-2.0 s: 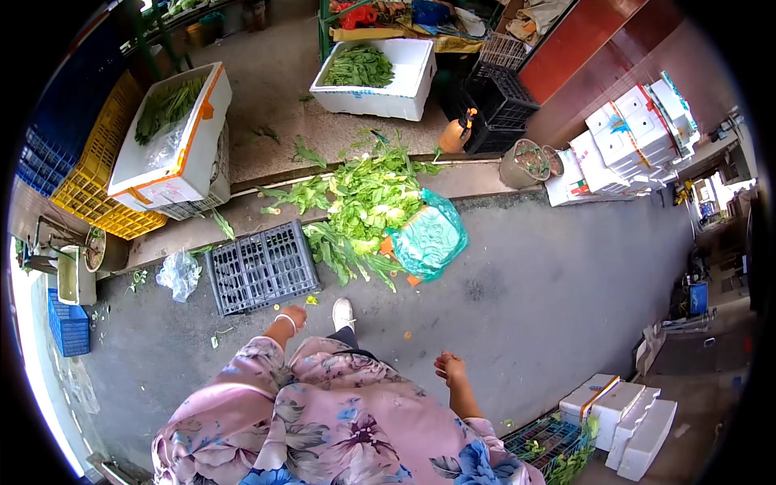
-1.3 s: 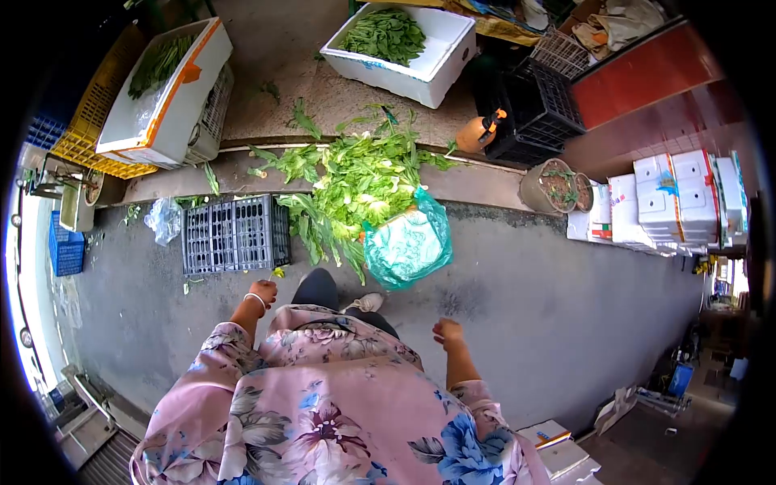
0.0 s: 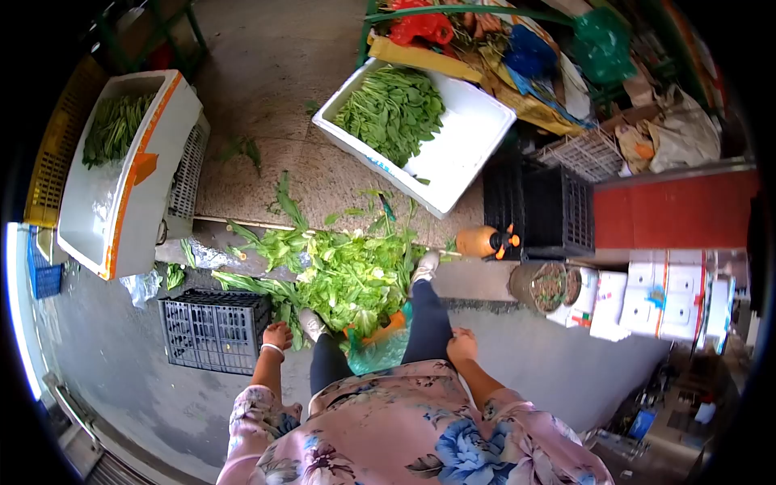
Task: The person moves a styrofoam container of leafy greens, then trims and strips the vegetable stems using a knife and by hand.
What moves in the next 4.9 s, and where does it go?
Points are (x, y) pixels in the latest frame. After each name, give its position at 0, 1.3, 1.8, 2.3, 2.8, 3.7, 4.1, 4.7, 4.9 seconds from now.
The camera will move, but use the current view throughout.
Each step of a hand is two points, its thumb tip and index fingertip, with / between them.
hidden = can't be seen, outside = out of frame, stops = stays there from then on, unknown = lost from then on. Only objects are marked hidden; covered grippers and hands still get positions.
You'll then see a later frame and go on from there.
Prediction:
white styrofoam box of greens: (415, 131) (415, 131) (415, 131) (415, 131) (416, 131) (341, 171) (314, 189) (317, 195) (302, 184)
small green-handled knife: (387, 207) (387, 207) (386, 203) (385, 224) (484, 234) (484, 229) (469, 224) (414, 136) (412, 134)
left hand: (283, 325)/(285, 321) (383, 286)/(381, 278) (364, 256)/(360, 244) (354, 234)/(351, 224) (466, 218)/(468, 200) (317, 251)/(313, 231) (254, 256)/(248, 252) (353, 274)/(339, 268) (285, 270)/(273, 260)
right hand: (454, 339)/(453, 331) (423, 284)/(415, 271) (387, 212)/(393, 208) (392, 234)/(393, 228) (478, 228)/(475, 229) (471, 227)/(469, 229) (455, 225)/(453, 227) (411, 144)/(419, 134) (404, 141)/(412, 133)

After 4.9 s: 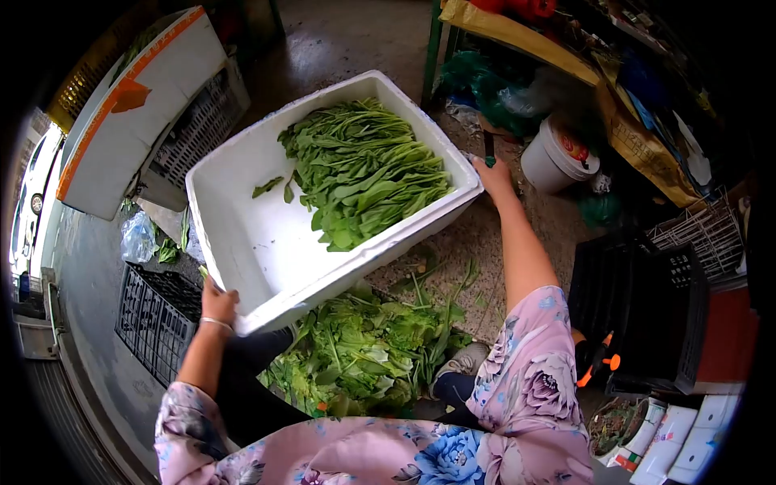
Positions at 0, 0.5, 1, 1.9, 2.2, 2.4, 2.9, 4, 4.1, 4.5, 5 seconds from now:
white styrofoam box of greens: (330, 200) (300, 181) (339, 197) (426, 188) (469, 166) (472, 165) (494, 168) (506, 188) (509, 191) stops
small green-handled knife: (490, 153) (442, 230) (446, 290) (567, 206) (611, 189) (611, 185) (623, 226) (628, 231) (631, 236) (545, 268) (539, 268)
left hand: (234, 295)/(226, 274) (196, 241)/(172, 234) (284, 261)/(282, 265) (383, 270)/(381, 271) (459, 264)/(460, 264) (465, 257)/(465, 257) (459, 264)/(458, 261) (473, 251)/(470, 251) (474, 251)/(473, 252) (439, 271)/(438, 266) (421, 284)/(423, 276)
right hand: (476, 158)/(491, 151) (426, 221)/(426, 226) (431, 277)/(435, 274) (542, 215)/(545, 218) (591, 197)/(597, 192) (593, 191)/(600, 185) (605, 225)/(616, 219) (618, 218)/(622, 218) (622, 223)/(623, 222) (533, 284)/(533, 287) (523, 286)/(531, 282)

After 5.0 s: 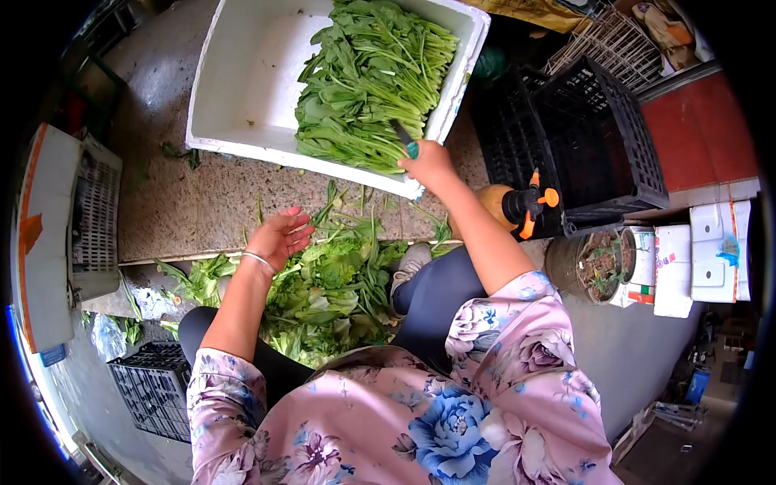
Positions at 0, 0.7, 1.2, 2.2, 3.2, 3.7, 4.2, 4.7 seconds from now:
small green-handled knife: (406, 141) (389, 180) (346, 191) hidden (427, 171) (421, 162) (416, 151) (408, 131)
bunch of leafy green stems: hidden (335, 203) (317, 222) (261, 221) (261, 221) (333, 152) (361, 127) (341, 147)
left hand: (294, 217)/(299, 209) (345, 212)/(342, 174) (326, 193)/(336, 196) (270, 179)/(271, 182) (270, 181)/(270, 187) (366, 165)/(385, 133) (377, 134)/(375, 121) (361, 134)/(352, 124)
right hand: (405, 166)/(414, 159) (347, 203)/(349, 188) (349, 199)/(350, 176) (400, 165)/(406, 149) (406, 142)/(405, 148) (409, 146)/(405, 152) (435, 184)/(440, 189) (364, 141)/(372, 106)

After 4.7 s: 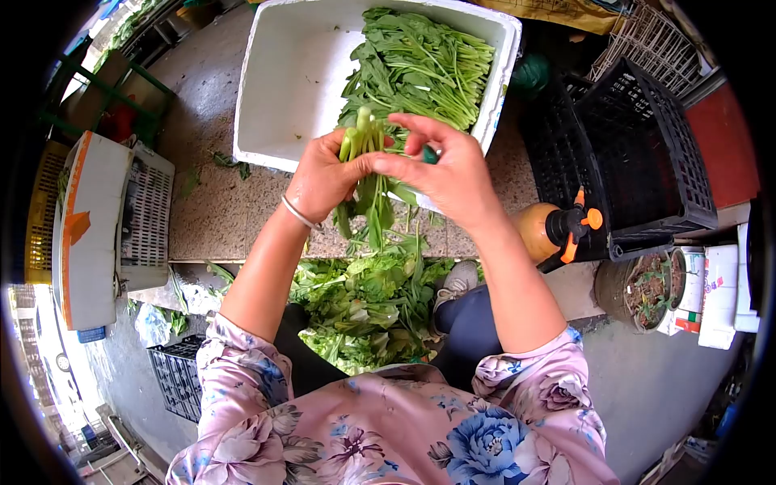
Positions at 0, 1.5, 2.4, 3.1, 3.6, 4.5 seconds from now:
small green-handled knife: (428, 154) (325, 189) (331, 198) (409, 164) (444, 151) (447, 166)
bunch of leafy green stems: (366, 170) (297, 226) (311, 237) (281, 238) (274, 234) (280, 231)
left hand: (383, 157)/(378, 146) (307, 196)/(321, 198) (320, 204)/(325, 214) (276, 206)/(290, 205) (270, 206)/(281, 202) (277, 197)/(282, 191)
right hand: (379, 167)/(392, 128) (327, 180)/(323, 163) (330, 206)/(323, 186) (394, 170)/(412, 150) (434, 160)/(450, 147) (432, 116)/(437, 118)

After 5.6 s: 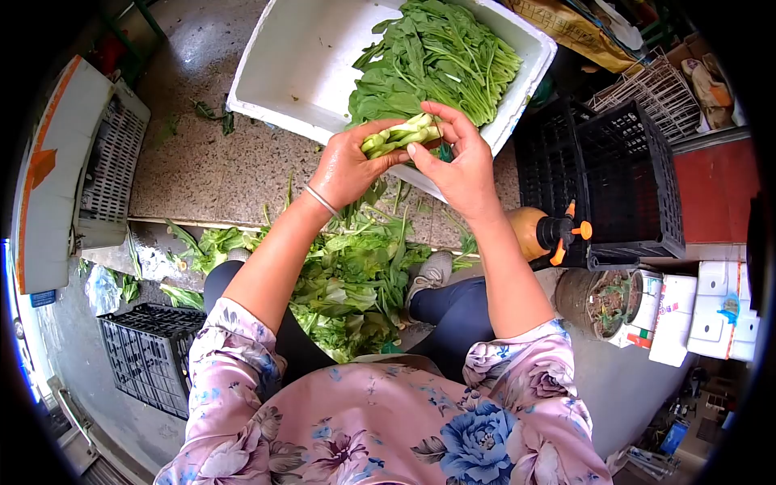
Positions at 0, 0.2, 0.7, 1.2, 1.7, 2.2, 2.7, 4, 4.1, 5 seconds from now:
small green-handled knife: (443, 148) (433, 150) (408, 128) (403, 128) (407, 134) (401, 135) (378, 141) (371, 140) (367, 123) (375, 174)
bunch of leafy green stems: (386, 143) (385, 145) (363, 146) (363, 147) (367, 146) (367, 153) (352, 144) (348, 151) (349, 147) (330, 209)
left hand: (406, 156)/(402, 124) (403, 160)/(399, 118) (387, 151)/(381, 115) (388, 152)/(383, 117) (371, 164)/(372, 131) (369, 168)/(369, 136) (369, 157)/(363, 128) (361, 158)/(339, 140) (361, 154)/(337, 136) (363, 218)/(360, 162)
right hand: (414, 147)/(423, 109) (405, 153)/(411, 115) (411, 140)/(407, 110) (411, 143)/(406, 115) (409, 141)/(405, 117) (409, 143)/(399, 129) (387, 156)/(380, 126) (373, 150)/(363, 130) (372, 144)/(371, 120) (344, 187)/(345, 174)

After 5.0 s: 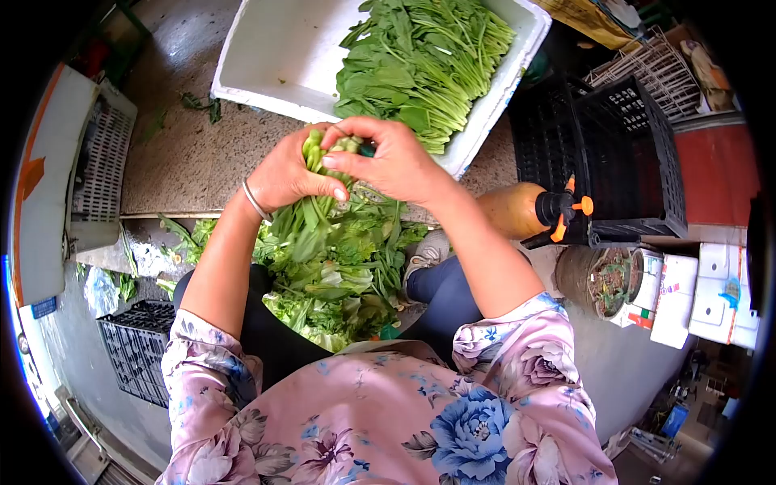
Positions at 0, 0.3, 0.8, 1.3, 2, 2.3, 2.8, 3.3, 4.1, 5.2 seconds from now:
small green-handled knife: (361, 148) (413, 111) (459, 84) (423, 91) (343, 113) (348, 115) (430, 85) (477, 74) (476, 118) (520, 103)
bunch of leafy green stems: (315, 188) (313, 181) (298, 165) (313, 141) (312, 153) (311, 154) (286, 145) (238, 141) (247, 142) (240, 148)
left hand: (349, 195)/(346, 138) (343, 167)/(339, 154) (314, 139)/(308, 133) (345, 138)/(344, 109) (344, 130)/(336, 124) (343, 130)/(335, 126) (295, 105)/(293, 97) (220, 94)/(226, 83) (233, 94)/(242, 85) (229, 98)/(235, 88)
right hand: (328, 163)/(329, 150) (429, 95)/(431, 95) (465, 96)/(467, 91) (401, 108)/(405, 93) (353, 127)/(345, 101) (358, 126)/(348, 105) (458, 77)/(488, 71) (469, 85)/(484, 87) (447, 87)/(459, 86) (480, 75)/(486, 79)

